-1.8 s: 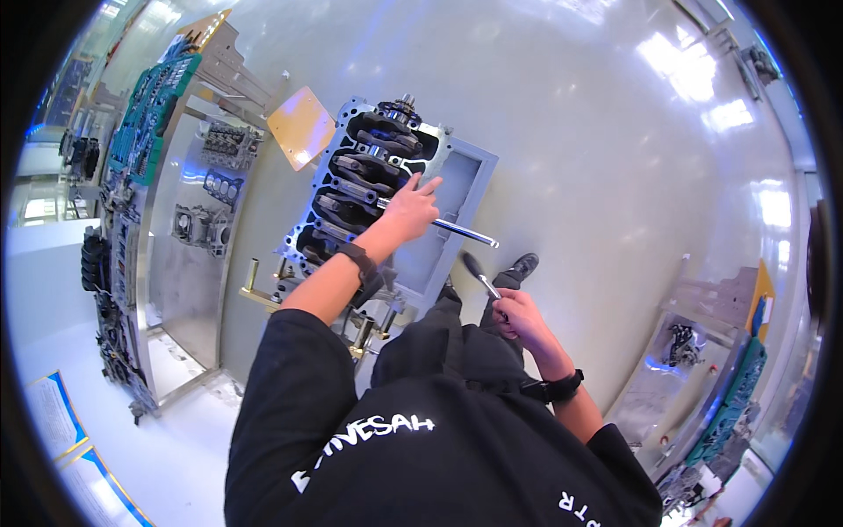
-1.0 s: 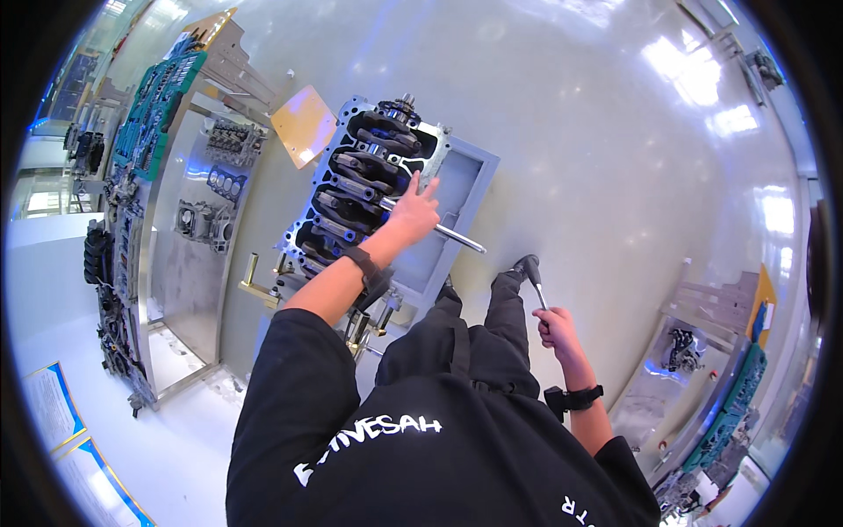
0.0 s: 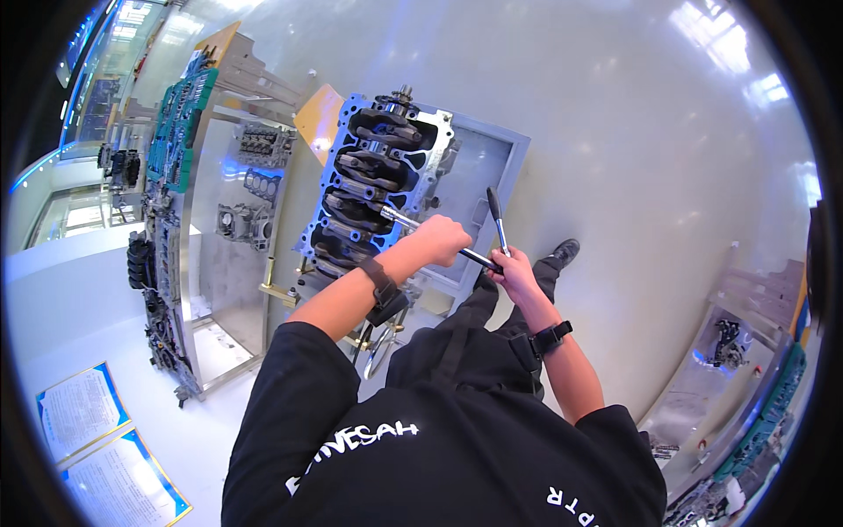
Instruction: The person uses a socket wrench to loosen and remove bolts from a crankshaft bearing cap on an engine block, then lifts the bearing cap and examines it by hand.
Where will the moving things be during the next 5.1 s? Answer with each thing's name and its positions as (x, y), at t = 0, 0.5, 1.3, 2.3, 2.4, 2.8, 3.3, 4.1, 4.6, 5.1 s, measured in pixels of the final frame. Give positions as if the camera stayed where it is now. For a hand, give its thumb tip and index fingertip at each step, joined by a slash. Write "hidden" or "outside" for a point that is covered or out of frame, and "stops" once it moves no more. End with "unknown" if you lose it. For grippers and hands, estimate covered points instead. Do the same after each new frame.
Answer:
chrome L-shaped socket wrench: (440, 238) (443, 229) (444, 219) (445, 217) (444, 219) (441, 225) (433, 225) (419, 236) (423, 233) (424, 223)
ratchet wrench with black grip: (502, 235) (510, 224) (515, 212) (585, 310) (586, 305) (553, 311) (531, 334) (469, 236) (471, 233) (496, 228)
left hand: (449, 251)/(454, 249) (449, 236)/(451, 234) (424, 213)/(430, 208) (423, 211)/(424, 208) unknown
right hand: (497, 250)/(497, 255) (498, 238)/(498, 243) (502, 229)/(504, 232) (577, 311)/(581, 317) (575, 307)/(578, 312) (553, 321)/(557, 330) (531, 332)/(535, 343) (465, 252)/(464, 257) (469, 247)/(467, 254) (501, 243)/(500, 245)

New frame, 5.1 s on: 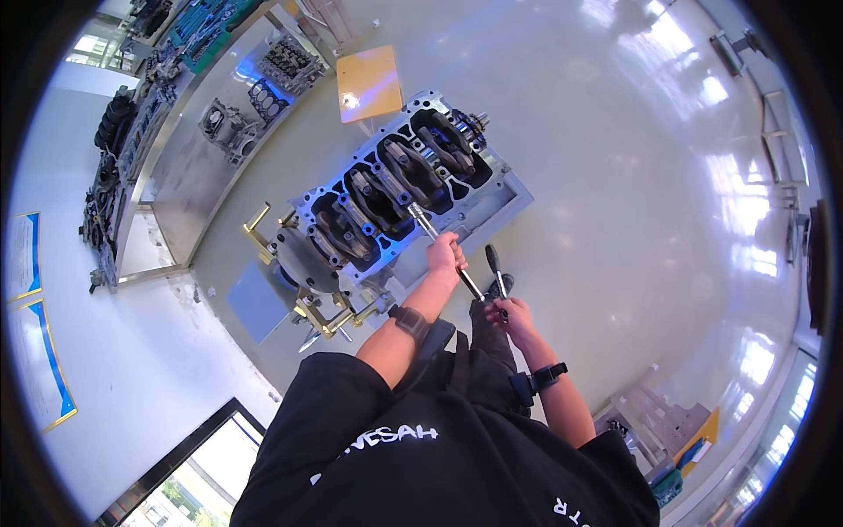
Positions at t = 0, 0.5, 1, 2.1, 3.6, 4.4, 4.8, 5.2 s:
chrome L-shaped socket wrench: (447, 252) hidden hidden (436, 250) (429, 257) (449, 313) (539, 228) (619, 74)
ratchet wrench with black grip: (501, 283) (518, 316) (525, 359) (526, 384) (497, 353) (637, 344) (679, 281) (704, 198)
right hand: (500, 299)/(496, 299) (515, 321)/(515, 333) (516, 358)/(516, 361) (517, 384)/(517, 387) (502, 370)/(501, 374) (633, 348)/(633, 352) (678, 286)/(678, 288) (705, 204)/(706, 207)

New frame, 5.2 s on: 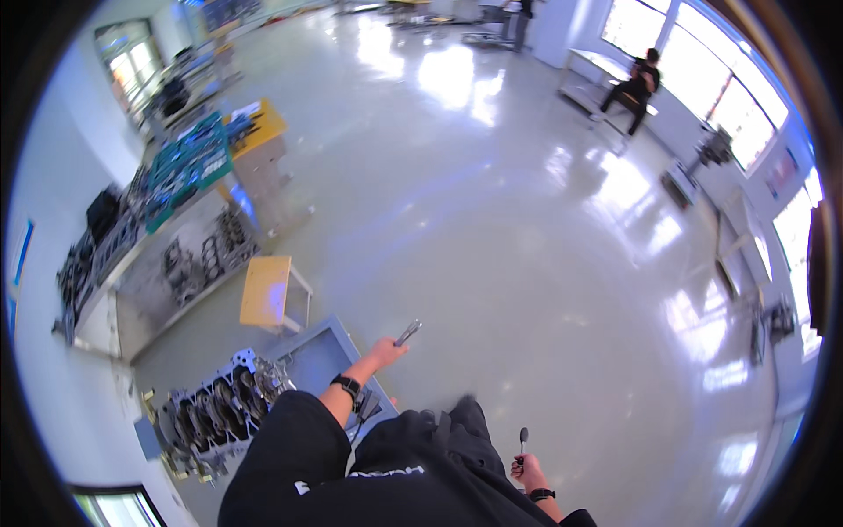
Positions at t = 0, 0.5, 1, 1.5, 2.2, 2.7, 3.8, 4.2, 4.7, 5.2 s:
chrome L-shaped socket wrench: (391, 348) (331, 355) (324, 317) (324, 314) (213, 306) (184, 278) (177, 339) (186, 350) (188, 355) (188, 358)
ratchet wrench with black grip: (522, 451) (518, 289) (387, 177) (266, 199) (162, 251) (142, 276) (150, 309) (157, 317) (160, 319) (170, 308)
left hand: (407, 353)/(395, 359) (339, 359)/(333, 367) (323, 304)/(330, 315) (320, 304)/(327, 305) (210, 303)/(219, 302) (177, 285)/(181, 278) (174, 348)/(176, 339) (180, 357)/(182, 349) (184, 362)/(186, 354) (182, 364)/(185, 356)
right hand: (520, 457)/(522, 460) (515, 297)/(516, 297) (391, 176)/(393, 178) (272, 199)/(276, 198) (167, 248)/(167, 245) (142, 269)/(141, 267) (147, 302)/(147, 300) (155, 309)/(155, 307) (160, 308)/(160, 306) (169, 298)/(170, 296)

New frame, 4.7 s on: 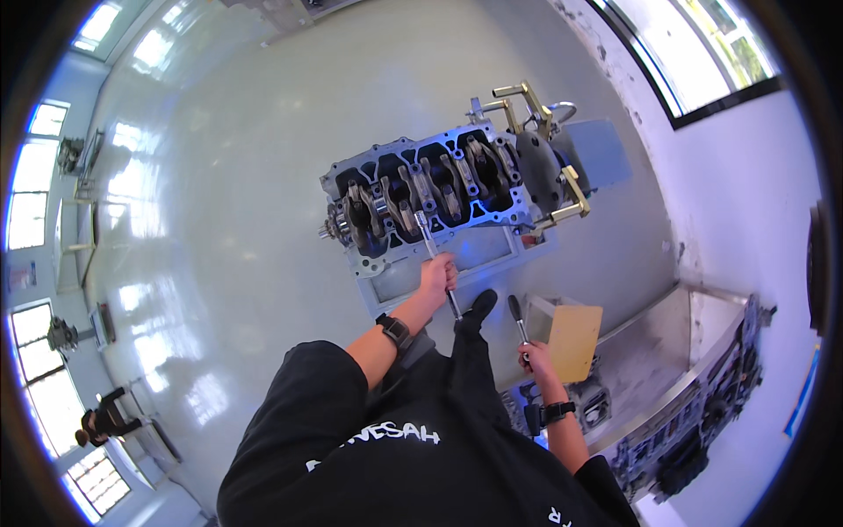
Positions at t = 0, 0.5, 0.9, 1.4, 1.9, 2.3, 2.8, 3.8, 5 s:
chrome L-shaped socket wrench: (439, 265) (445, 262) (454, 263) (450, 267) (456, 274) (451, 264) (450, 265) (442, 238) (475, 317)
ratchet wrench with black grip: (523, 331) (501, 347) (495, 387) (496, 398) (493, 399) (475, 346) (479, 412) (467, 389) (527, 334)
left hand: (450, 255)/(441, 267) (461, 253)/(450, 265) (467, 250)/(454, 263) (464, 253)/(453, 266) (466, 262)/(455, 275) (462, 252)/(452, 265) (464, 251)/(452, 265) (452, 228)/(440, 244) (485, 325)/(494, 315)
right hand: (519, 349)/(519, 352) (498, 362)/(498, 365) (491, 385)/(490, 390) (491, 395)/(490, 401) (487, 407)/(487, 412) (475, 362)/(475, 368) (484, 405)/(481, 410) (467, 396)/(466, 404) (500, 321)/(498, 319)

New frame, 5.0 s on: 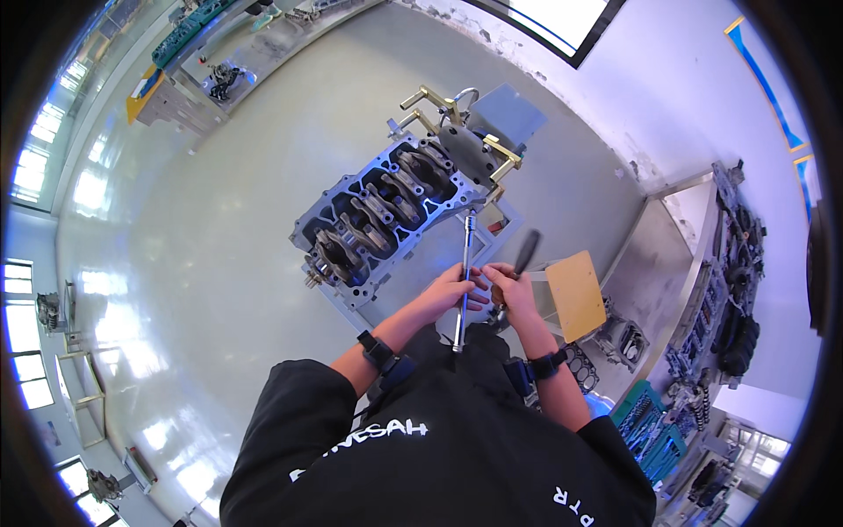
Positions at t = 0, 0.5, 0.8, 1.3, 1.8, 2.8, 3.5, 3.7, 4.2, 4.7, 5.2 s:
chrome L-shaped socket wrench: (465, 282) (522, 335) (547, 378) (541, 389) (535, 399) (534, 412) (514, 439) (501, 468) (476, 500) (471, 499) (492, 482)
ratchet wrench with black grip: (515, 274) (530, 307) (556, 355) (547, 374) (538, 393) (541, 398) (524, 424) (512, 456) (488, 494) (477, 500) (503, 473)
metal crankshaft bearing cap: (378, 211) (378, 211) (378, 211) (379, 203) (379, 209) (418, 232) (408, 209) (421, 235) (543, 355) (565, 420) (478, 380)
left hand: (477, 283)/(481, 274) (457, 265)/(453, 240) (400, 226)/(368, 178) (404, 218)/(376, 172) (404, 218)/(378, 176) (433, 236)/(416, 205) (447, 211)/(434, 221) (461, 219)/(460, 242) (580, 386)/(580, 384) (606, 429)/(605, 432) (495, 392)/(503, 389)
right hand: (486, 272)/(485, 274) (513, 303)/(518, 315) (546, 349)/(548, 356) (511, 418)/(511, 424) (527, 403)/(525, 411) (528, 404)/(531, 409) (514, 419)/(516, 425) (504, 452)/(503, 459) (482, 489)/(480, 494) (466, 497)/(462, 501) (492, 471)/(493, 477)

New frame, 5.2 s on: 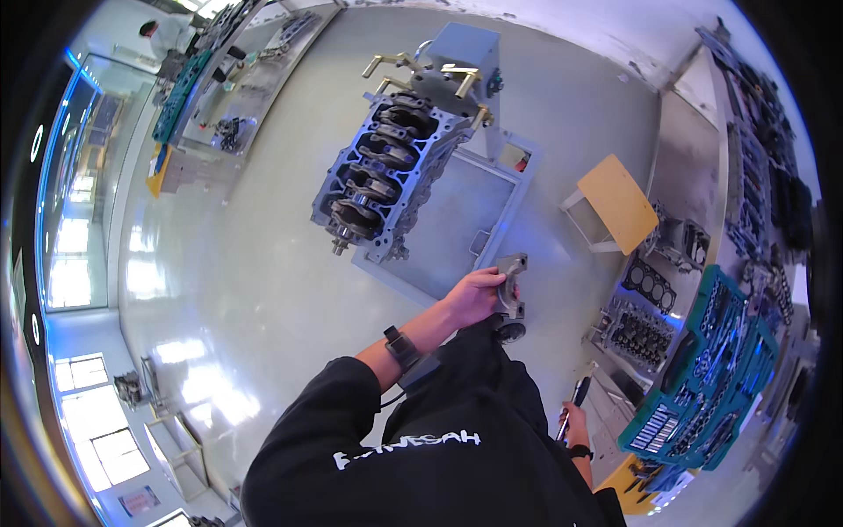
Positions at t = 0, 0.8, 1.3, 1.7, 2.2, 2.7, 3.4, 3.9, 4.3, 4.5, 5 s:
chrome L-shaped socket wrench: (568, 415) (552, 337) (623, 348) (678, 355) (750, 363) (753, 352) hidden hidden hidden hidden hidden
ratchet wrench with black grip: (578, 402) (555, 318) (553, 245) (702, 337) (750, 358) (748, 356) hidden hidden hidden hidden hidden
metal crankshaft bearing cap: (510, 287) (385, 256) (403, 251) (543, 242) (675, 297) (690, 305) (639, 257) (392, 273) (395, 307) (407, 307) (420, 304)
left hand: (504, 274)/(515, 272) (378, 255)/(388, 244) (398, 254)/(400, 237) (540, 240)/(543, 226) (677, 295)/(675, 284) (693, 303)/(690, 292) (635, 260)/(640, 238) (387, 278)/(390, 258) (396, 304)/(387, 302) (407, 305)/(398, 307) (419, 301)/(410, 305)
right hand: (565, 401)/(567, 408) (542, 322)/(548, 328) (539, 247)/(551, 263) (696, 327)/(690, 340) (749, 367)/(749, 364) (746, 364)/(751, 362) (740, 279)/(743, 266) (460, 173)/(445, 165) (359, 166)/(342, 160) (368, 162)/(351, 157) (375, 167)/(354, 159)

